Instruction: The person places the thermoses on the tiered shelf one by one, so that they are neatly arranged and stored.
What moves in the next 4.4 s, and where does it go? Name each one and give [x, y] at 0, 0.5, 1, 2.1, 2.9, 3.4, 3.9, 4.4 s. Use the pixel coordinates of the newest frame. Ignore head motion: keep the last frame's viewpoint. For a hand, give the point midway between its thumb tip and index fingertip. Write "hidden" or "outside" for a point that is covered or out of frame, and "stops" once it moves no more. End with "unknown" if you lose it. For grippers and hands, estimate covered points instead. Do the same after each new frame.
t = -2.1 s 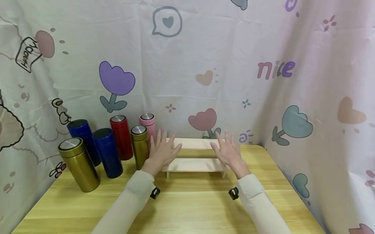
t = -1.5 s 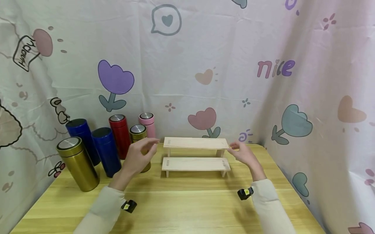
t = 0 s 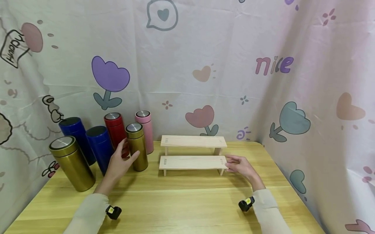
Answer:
gold thermos: [137, 147] [137, 147] [137, 147] [136, 146] [140, 140] [147, 137] [154, 134] [163, 130]
left hand: [126, 145] [128, 145] [129, 145] [129, 144] [133, 138] [141, 136] [148, 133] [157, 128]

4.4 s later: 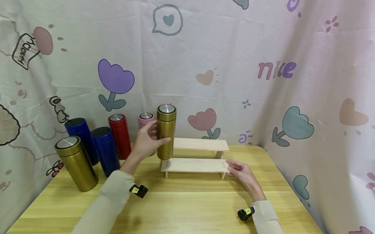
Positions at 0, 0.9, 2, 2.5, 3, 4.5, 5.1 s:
gold thermos: [166, 132] [193, 126] [217, 124] [223, 125] stops
left hand: [160, 130] [189, 123] [213, 120] [220, 122] [219, 121] [210, 124] [183, 135]

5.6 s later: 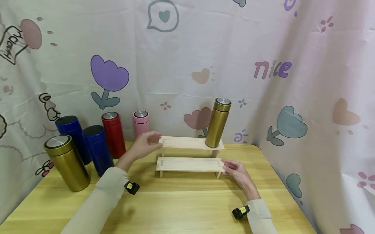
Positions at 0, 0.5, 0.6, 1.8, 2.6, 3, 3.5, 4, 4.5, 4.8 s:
pink thermos: [142, 131] [142, 131] [142, 131] [142, 131] [142, 131] [143, 132] [143, 133] [144, 131] [147, 126] [148, 126]
left hand: [158, 141] [145, 142] [144, 142] [134, 143] [136, 141] [138, 140] [139, 140] [142, 139] [144, 135] [145, 134]

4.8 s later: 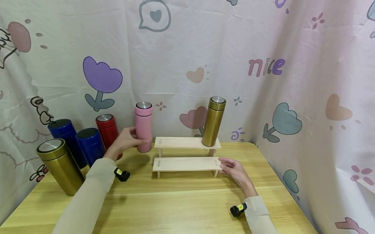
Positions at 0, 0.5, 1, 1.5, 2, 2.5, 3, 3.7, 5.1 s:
pink thermos: [144, 127] [145, 122] [149, 120] [155, 119] [164, 120] [170, 121] [176, 122] [184, 120] [193, 121]
left hand: [141, 135] [142, 131] [145, 130] [152, 129] [160, 130] [166, 130] [172, 131] [180, 129] [188, 128]

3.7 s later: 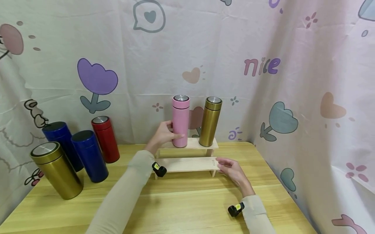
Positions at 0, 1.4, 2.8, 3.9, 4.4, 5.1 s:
pink thermos: [180, 121] [189, 121] stops
left hand: [177, 129] [184, 129] [178, 130] [151, 140] [141, 144] [124, 155]

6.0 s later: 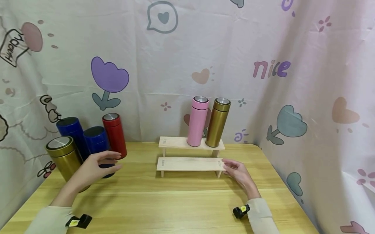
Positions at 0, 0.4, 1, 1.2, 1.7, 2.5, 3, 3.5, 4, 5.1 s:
gold thermos: [69, 163] [69, 163] [69, 163] [69, 163] [69, 163] [70, 164] [69, 164] [70, 166] [70, 169] [86, 167]
left hand: [115, 162] [106, 165] [89, 171] [85, 173] [69, 176] [59, 172] [67, 172] [68, 175] [67, 178] [84, 175]

